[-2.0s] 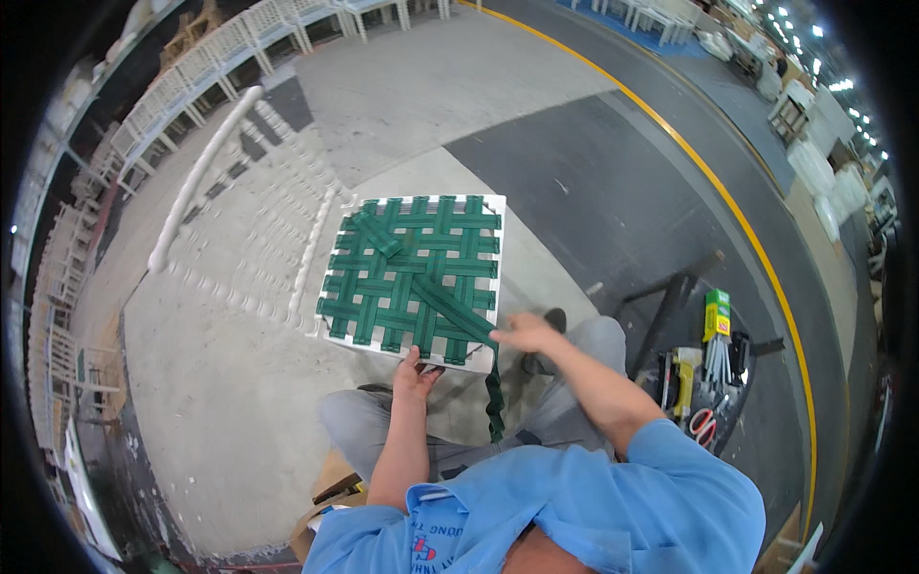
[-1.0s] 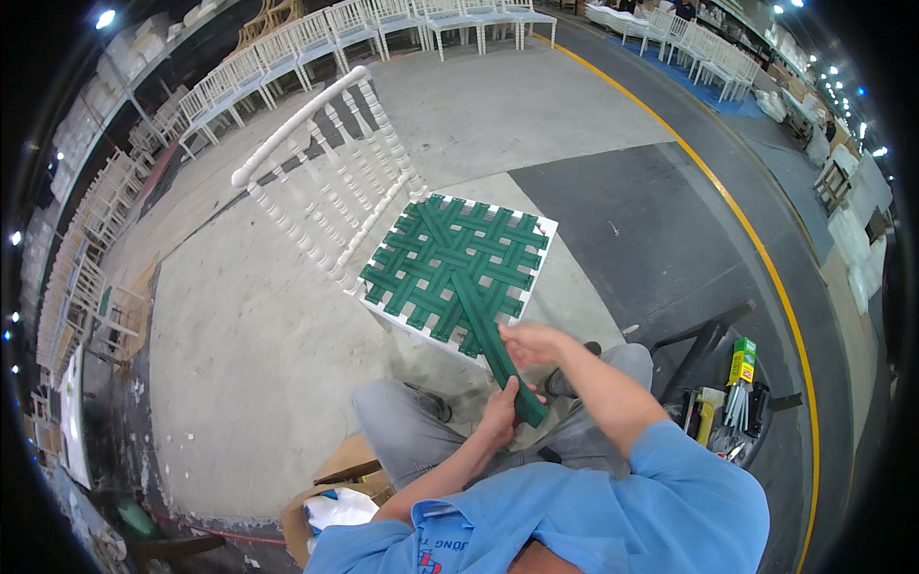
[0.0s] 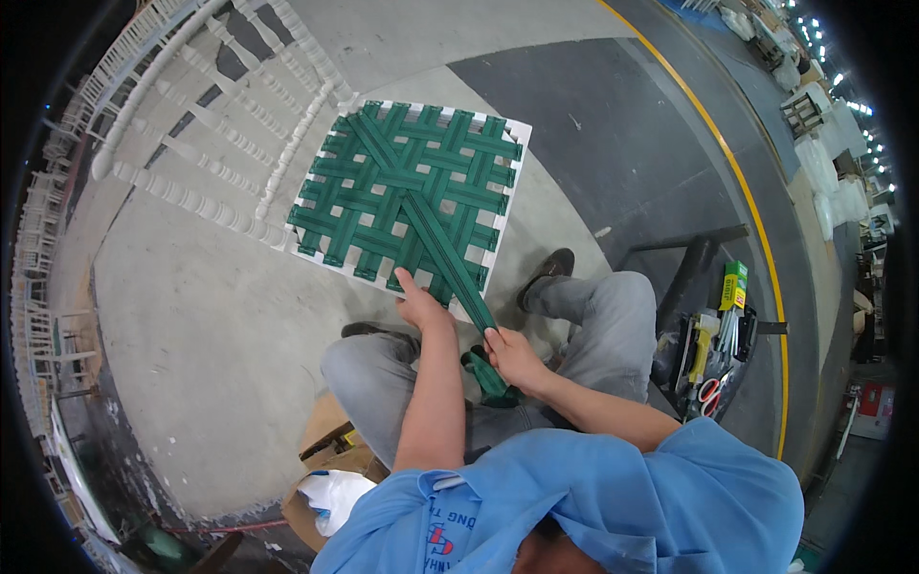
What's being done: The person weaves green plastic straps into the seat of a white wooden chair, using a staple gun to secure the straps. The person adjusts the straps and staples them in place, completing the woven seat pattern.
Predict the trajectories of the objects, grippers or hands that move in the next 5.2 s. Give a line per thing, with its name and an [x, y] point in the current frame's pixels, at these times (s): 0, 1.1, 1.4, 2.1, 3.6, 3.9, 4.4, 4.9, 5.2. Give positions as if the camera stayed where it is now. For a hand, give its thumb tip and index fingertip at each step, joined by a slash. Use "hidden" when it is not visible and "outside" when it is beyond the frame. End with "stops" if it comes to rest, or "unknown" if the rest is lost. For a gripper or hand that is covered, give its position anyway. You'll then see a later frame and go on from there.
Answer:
long green strap: [471, 298] [458, 296] [448, 293] [464, 297] [468, 287] [464, 284] [460, 316] [440, 303] [436, 305]
yellow pneumatic staple gun: [699, 344] [699, 344] [699, 344] [704, 352] [494, 305] [490, 310] [552, 304] [504, 301] [496, 299]
left hand: [397, 267]/[403, 288] [485, 318]/[469, 335] [473, 319]/[458, 340] [482, 319]/[468, 337] [482, 330]/[484, 334] [483, 331]/[484, 336] [465, 296]/[477, 300] [440, 246]/[454, 254] [440, 245]/[454, 254]
right hand: [487, 328]/[487, 348] [478, 337]/[474, 333] [474, 345]/[467, 336] [698, 350]/[709, 347] [463, 297]/[478, 298] [460, 301]/[472, 304] [531, 281]/[534, 285] [475, 294]/[487, 296] [466, 293]/[482, 293]

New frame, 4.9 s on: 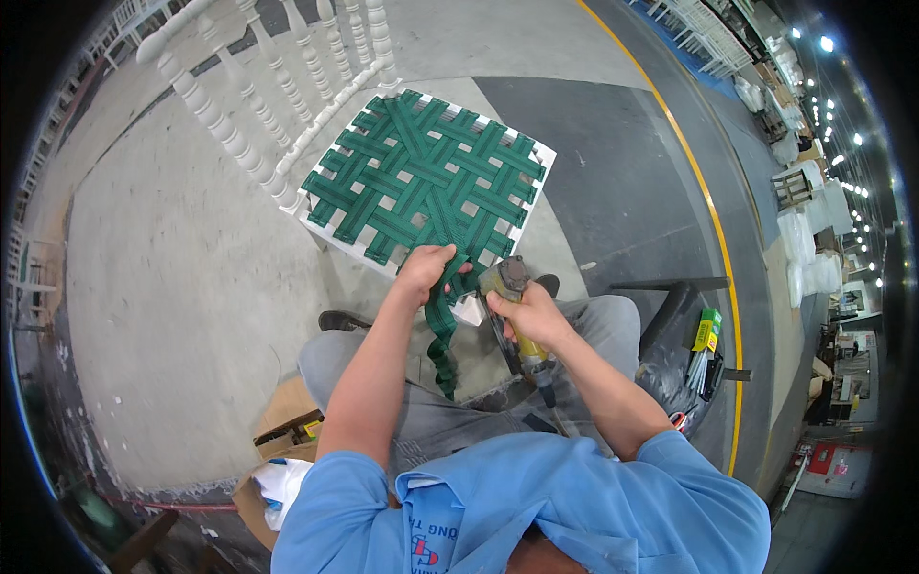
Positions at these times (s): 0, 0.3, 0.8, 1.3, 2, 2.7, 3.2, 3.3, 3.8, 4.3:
long green strap: [442, 301] [438, 302] [439, 301] [441, 319] [445, 352] [445, 337] [453, 318] [452, 318] [455, 325] [490, 360]
yellow pneumatic staple gun: [514, 307] [505, 304] [492, 305] [699, 338] [682, 392] stops
red and white scissors: [679, 420] [679, 420] [679, 420] [679, 420] [677, 419] [706, 418] [545, 292] [526, 287] [506, 291] [702, 357]
left hand: [454, 244]/[464, 255] [453, 244]/[464, 255] [453, 240]/[466, 250] [461, 281]/[460, 277] [459, 306]/[441, 288] [452, 279]/[458, 285] [459, 252]/[461, 262] [459, 255]/[461, 267] [457, 254]/[459, 264] [499, 345]/[493, 339]
right hand: [487, 296]/[495, 301] [478, 294]/[489, 297] [468, 302]/[478, 304] [692, 321]/[690, 320] [669, 381]/[664, 395] [699, 408]/[710, 402] [536, 310]/[538, 278] [526, 305]/[523, 276] [507, 301]/[496, 284] [673, 347]/[689, 344]

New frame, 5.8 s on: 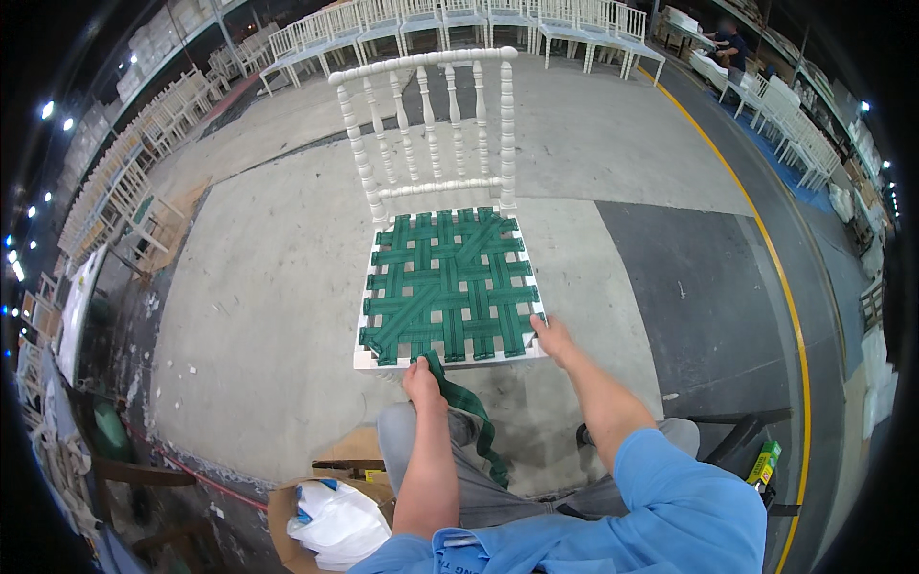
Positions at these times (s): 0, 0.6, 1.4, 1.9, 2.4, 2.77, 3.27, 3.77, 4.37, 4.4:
white wooden chair with green woven seat: [447, 253] [451, 246] [417, 189] [450, 243] [468, 274] [469, 264] stops
long green strap: [468, 405] [406, 432] [410, 278] [478, 366] [475, 409] [453, 359] [471, 358] [448, 383] [457, 368] [451, 368]
left hand: [417, 355]/[425, 354] [401, 390]/[417, 393] [378, 173]/[390, 182] [359, 343]/[387, 356] [401, 403]/[424, 438] [429, 267]/[446, 278] [453, 309]/[449, 300] [449, 295]/[444, 298] [452, 310]/[449, 301] [451, 311]/[450, 300]
right hand: [530, 314]/[539, 316] [524, 380]/[521, 383] [417, 356]/[414, 355] [464, 393]/[459, 391] [471, 410]/[459, 391] [459, 408]/[454, 388] [484, 368]/[507, 346] [461, 313]/[434, 322] [461, 352]/[446, 362] [462, 359]/[447, 365]

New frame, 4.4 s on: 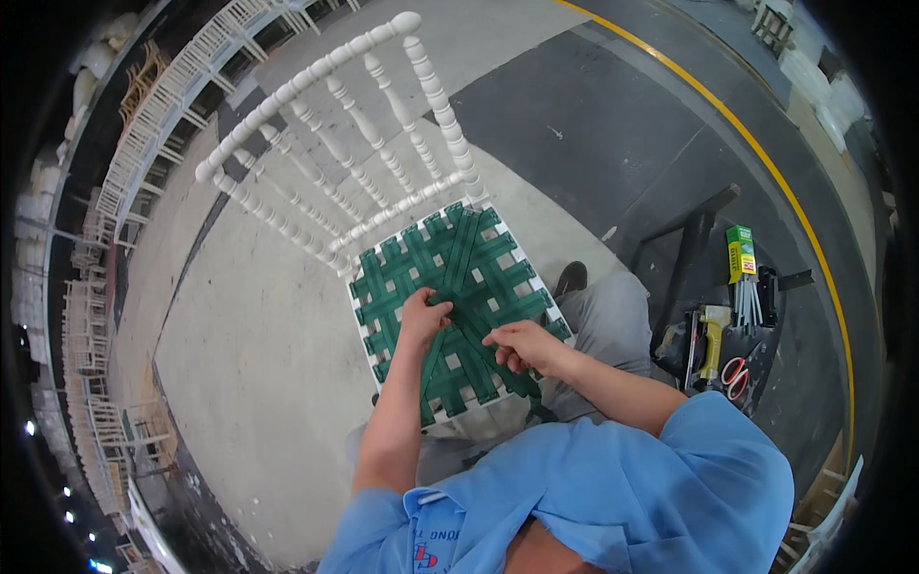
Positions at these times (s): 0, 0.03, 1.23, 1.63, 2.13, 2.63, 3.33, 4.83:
white wooden chair with green woven seat: [435, 270] [435, 270] [435, 270] [435, 270] [435, 270] [435, 270] [435, 270] [445, 248]
long green strap: [485, 339] [482, 342] [490, 358] [489, 359] [482, 356] [471, 334] [429, 297] [499, 328]
left hand: [449, 308]/[440, 302] [449, 308]/[438, 300] [459, 318]/[447, 303] [450, 312]/[447, 310] [418, 303]/[421, 304] [430, 299]/[432, 309] [316, 246]/[324, 251] [381, 301]/[403, 291]
right hand: [484, 332]/[476, 341] [489, 336]/[479, 343] [471, 325]/[465, 315] [466, 328]/[463, 316] [449, 304]/[445, 319] [442, 278]/[435, 307] [497, 355]/[510, 326] [542, 276]/[544, 260]

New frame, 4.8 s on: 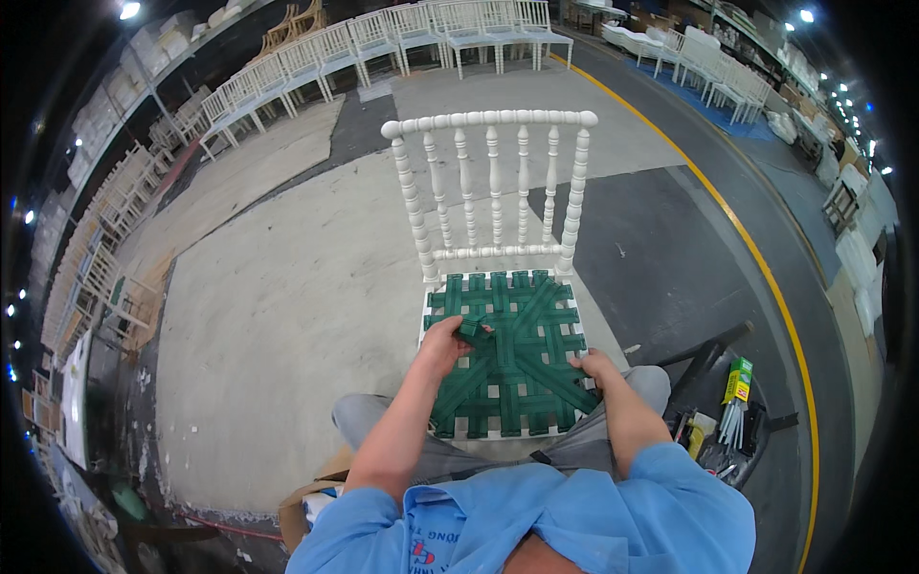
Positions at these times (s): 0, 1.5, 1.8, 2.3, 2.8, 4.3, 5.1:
long green strap: [534, 370] [516, 368] [508, 363] [488, 353] [476, 338] [501, 360] [497, 359]
yellow pneumatic staple gun: [694, 436] [694, 436] hidden hidden hidden [702, 384] [482, 293]
left hand: [458, 314]/[477, 315] [454, 334]/[451, 327] [470, 349]/[479, 347] [436, 316]/[430, 301] [444, 314]/[435, 303] [448, 319]/[437, 302] [447, 320]/[438, 303]
right hand: [567, 359]/[570, 350] [465, 325]/[462, 321] [452, 322]/[451, 321] [435, 299]/[437, 299] [436, 297]/[437, 291] [688, 382]/[699, 364] [463, 288]/[469, 287]

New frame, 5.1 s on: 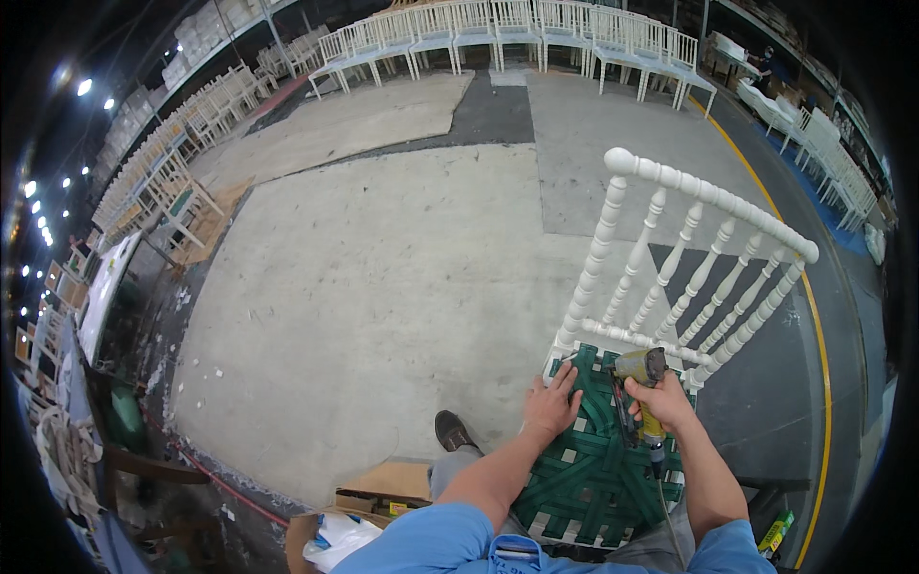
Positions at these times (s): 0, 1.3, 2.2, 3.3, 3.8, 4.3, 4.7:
white wooden chair with green woven seat: [612, 402] [612, 402] [612, 402] [612, 402] [637, 389] [616, 378] [611, 357]
long green strap: [609, 448] [607, 430] [606, 433] [648, 482] stops
yellow pneumatic staple gun: [642, 396] [605, 362] [597, 369] outside outside outside outside
left hand: [578, 392]/[574, 367] [576, 389]/[576, 365] [574, 387]/[574, 380] [611, 445]/[608, 445] [621, 518]/[611, 526] [576, 491]/[583, 492] [568, 480]/[565, 467]
right hand: [624, 381]/[626, 376] [584, 356]/[592, 360] [579, 364]/[589, 368] [761, 548]/[753, 550] [743, 564]/[740, 568] [722, 573]/outside [735, 572]/[743, 570]

